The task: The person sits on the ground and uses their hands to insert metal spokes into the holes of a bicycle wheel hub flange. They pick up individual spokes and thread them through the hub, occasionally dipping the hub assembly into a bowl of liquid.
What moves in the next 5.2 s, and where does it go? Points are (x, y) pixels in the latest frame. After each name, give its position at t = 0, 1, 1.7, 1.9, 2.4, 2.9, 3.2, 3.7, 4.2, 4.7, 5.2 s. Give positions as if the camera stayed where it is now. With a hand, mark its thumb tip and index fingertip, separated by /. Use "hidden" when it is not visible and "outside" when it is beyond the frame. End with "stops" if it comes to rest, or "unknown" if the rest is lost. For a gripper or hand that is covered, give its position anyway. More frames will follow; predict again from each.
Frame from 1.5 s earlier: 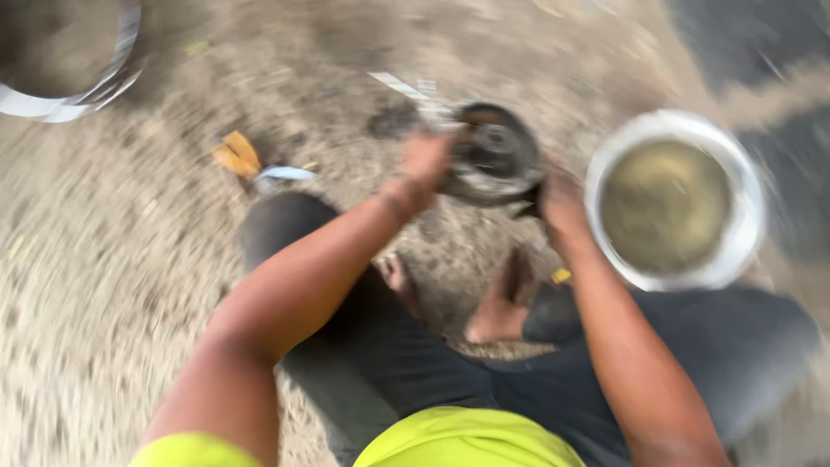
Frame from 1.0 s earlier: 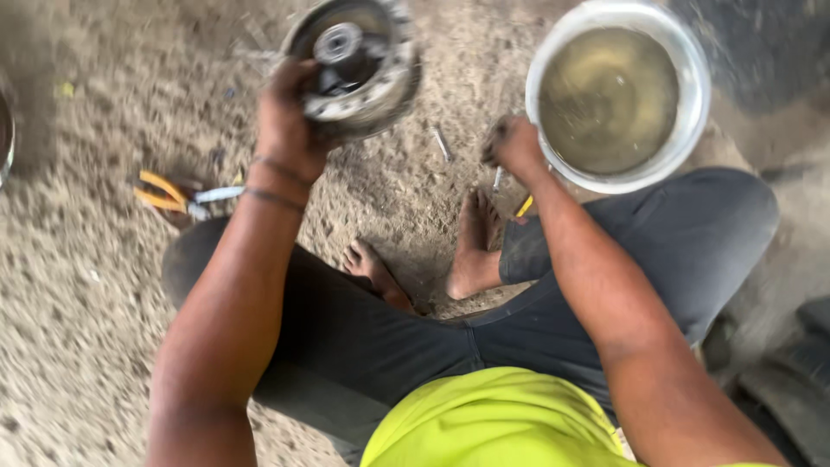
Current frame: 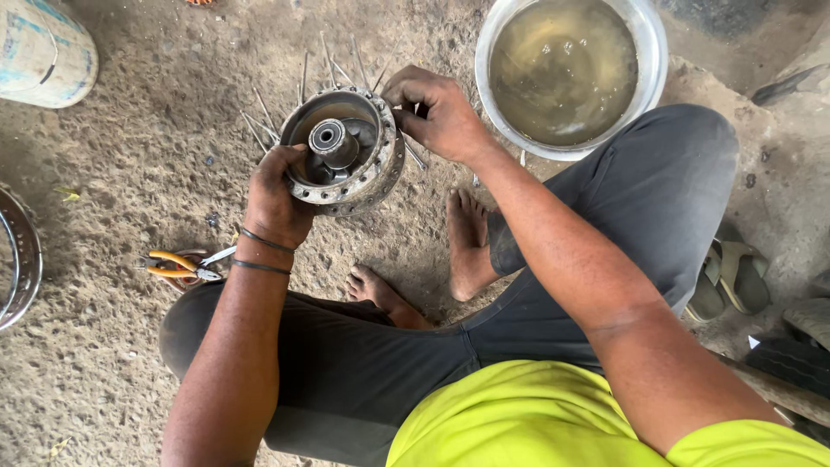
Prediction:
metal wheel hub: (342, 150) (358, 156) (336, 150) (357, 160) (349, 147) (349, 153) (335, 141) (312, 127) (342, 149) (345, 148) (367, 162)
left hand: (295, 146)/(320, 136) (319, 153)/(319, 148) (290, 154)/(302, 154) (312, 167)/(331, 151) (306, 153)/(321, 144) (307, 160)/(321, 151) (286, 152)/(304, 144) (266, 144)/(276, 146) (291, 149)/(308, 144) (294, 153)/(317, 143) (323, 161)/(330, 141)
right hand: (395, 116)/(391, 109) (450, 26)/(461, 17) (394, 94)/(396, 107) (388, 110)/(389, 111) (422, 66)/(434, 41) (397, 101)/(398, 97) (403, 125)/(381, 133) (469, 92)/(461, 95) (371, 115)/(369, 97) (397, 96)/(387, 96) (443, 61)/(451, 49)

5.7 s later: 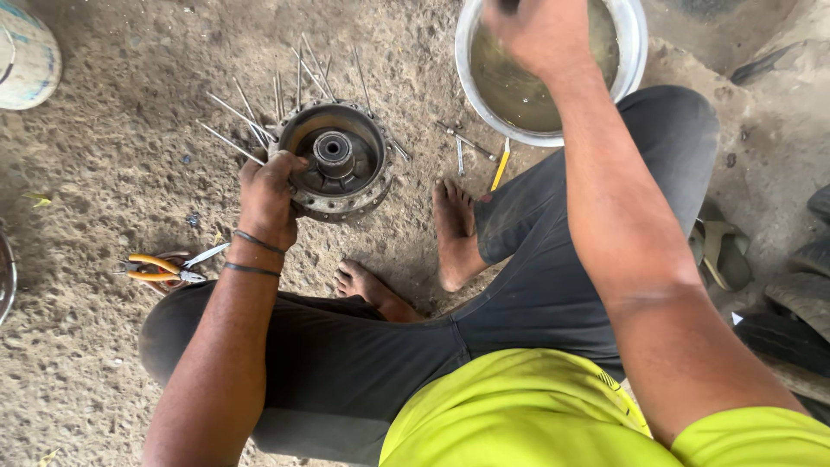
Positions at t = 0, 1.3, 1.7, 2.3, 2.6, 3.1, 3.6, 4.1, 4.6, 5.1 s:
metal wheel hub: (335, 161) (324, 135) (307, 134) (267, 113) (280, 114) (325, 136) (302, 125) (307, 126) (295, 119) (280, 118)
left hand: (295, 159)/(297, 147) (296, 140)/(291, 124) (277, 138)/(276, 127) (232, 126)/(248, 112) (238, 124)/(262, 110) (287, 140)/(295, 120) (265, 133)/(277, 119) (268, 132)/(272, 118) (252, 131)/(267, 111) (236, 127)/(258, 110)

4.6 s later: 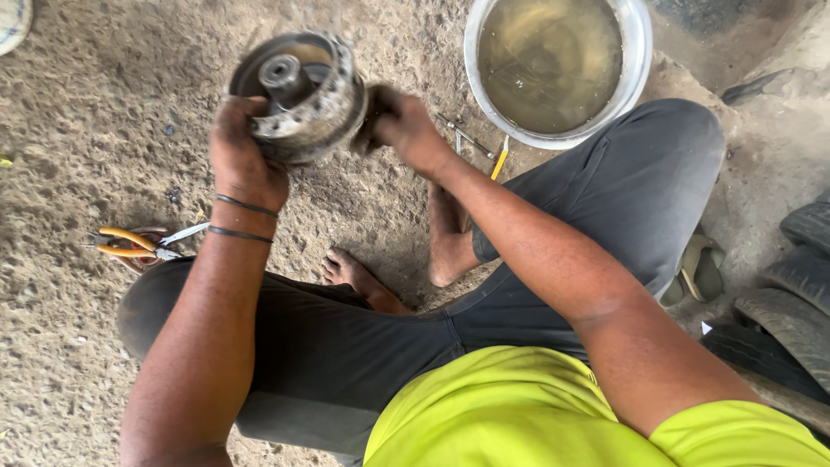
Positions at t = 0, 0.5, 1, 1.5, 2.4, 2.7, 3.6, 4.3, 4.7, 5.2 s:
metal wheel hub: (297, 97) (281, 94) (306, 107) (313, 110) (333, 114) (335, 125) (331, 119) (294, 98) (298, 100) (281, 85)
left hand: (250, 106)/(267, 86) (234, 100)/(258, 84) (261, 109)/(276, 94) (279, 114)/(277, 88) (297, 117)/(299, 93) (304, 129)/(304, 104) (296, 122)/(296, 102) (252, 105)/(258, 89) (254, 107)/(257, 93) (229, 98)/(249, 82)
right hand: (366, 119)/(356, 116) (466, 54)/(461, 57) (367, 86)/(372, 76) (364, 80)/(376, 80) (412, 46)/(410, 66) (405, 63)/(411, 73) (385, 67)/(397, 78) (380, 106)/(373, 88) (380, 89)/(381, 88) (430, 96)/(438, 89)

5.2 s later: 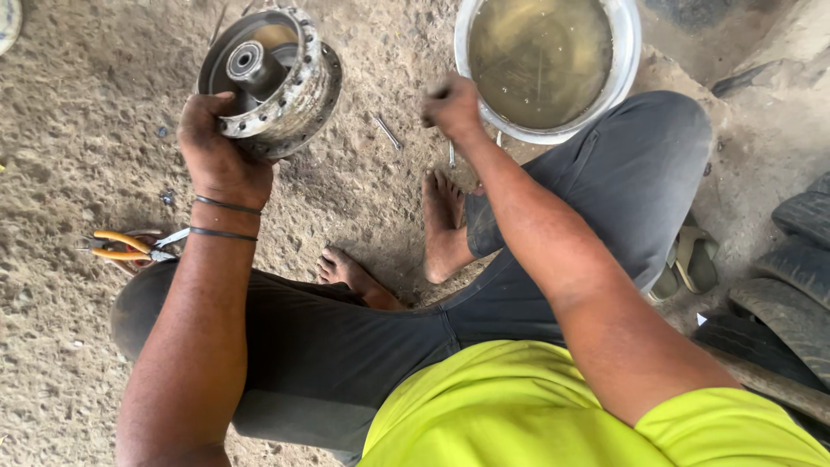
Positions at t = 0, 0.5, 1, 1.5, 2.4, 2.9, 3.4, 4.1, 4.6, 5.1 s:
metal wheel hub: (271, 83) (286, 90) (305, 98) (312, 111) (328, 136) (324, 120) (298, 104) (298, 103) (309, 120) (299, 108)
left hand: (219, 97)/(239, 81) (233, 101)/(261, 73) (255, 102)/(272, 85) (270, 114)/(278, 87) (299, 133)/(298, 103) (284, 112)/(289, 87) (252, 97)/(269, 80) (259, 101)/(259, 89) (280, 110)/(275, 92) (252, 97)/(272, 78)
right hand: (421, 92)/(429, 86) (367, 82)/(364, 46) (377, 100)/(365, 63) (398, 32)/(404, 36) unknown

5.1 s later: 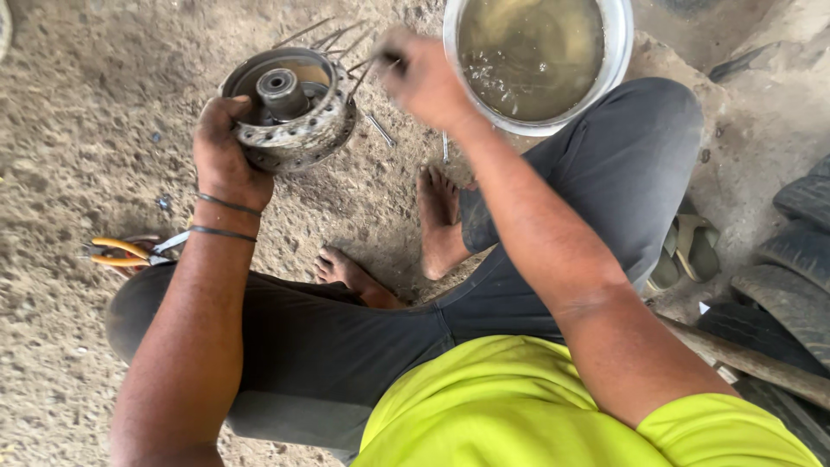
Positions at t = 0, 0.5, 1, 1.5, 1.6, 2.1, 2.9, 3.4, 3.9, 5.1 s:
metal wheel hub: (287, 109) (295, 113) (286, 111) (294, 112) (291, 112) (267, 82) (294, 105) (306, 104) (310, 116) (281, 94)
left hand: (238, 99)/(258, 80) (243, 107)/(261, 93) (239, 110)/(243, 99) (244, 110)/(251, 100) (241, 109)/(248, 96) (210, 94)/(230, 68) (245, 104)/(254, 91) (270, 104)/(265, 76) (265, 112)/(266, 81) (232, 98)/(239, 71)
right hand: (381, 59)/(379, 54) (364, 71)/(359, 78) (391, 19)/(401, 10) (360, 66)/(365, 91) (362, 78)/(351, 105) (357, 129)/(362, 133) (358, 45)/(357, 71) (391, 23)/(394, 21) (350, 55)/(367, 60) (360, 79)/(366, 86)

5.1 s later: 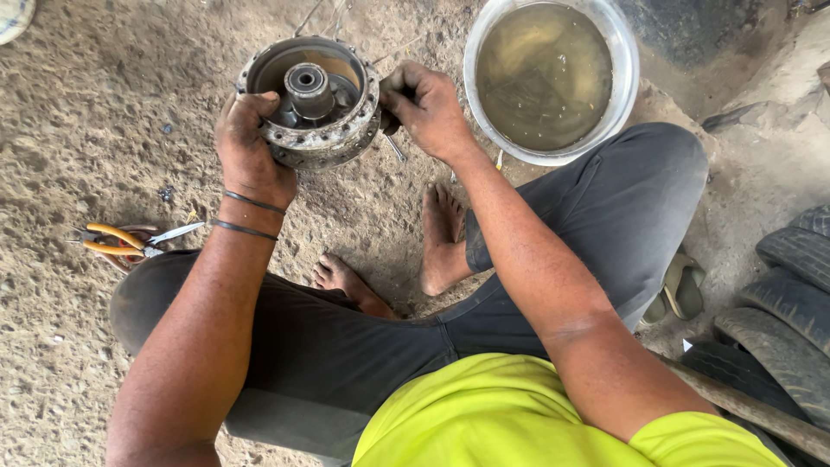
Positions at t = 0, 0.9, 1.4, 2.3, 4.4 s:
metal wheel hub: (310, 100) (302, 97) (335, 116) (313, 96) (323, 108)
left hand: (263, 99)/(272, 74) (254, 93)/(273, 63) (290, 111)/(298, 78) (272, 87)/(286, 74) (294, 103)/(295, 86)
right hand: (384, 94)/(390, 101) (421, 63)/(414, 77) (410, 76)/(408, 69) (379, 100)/(376, 83) unknown

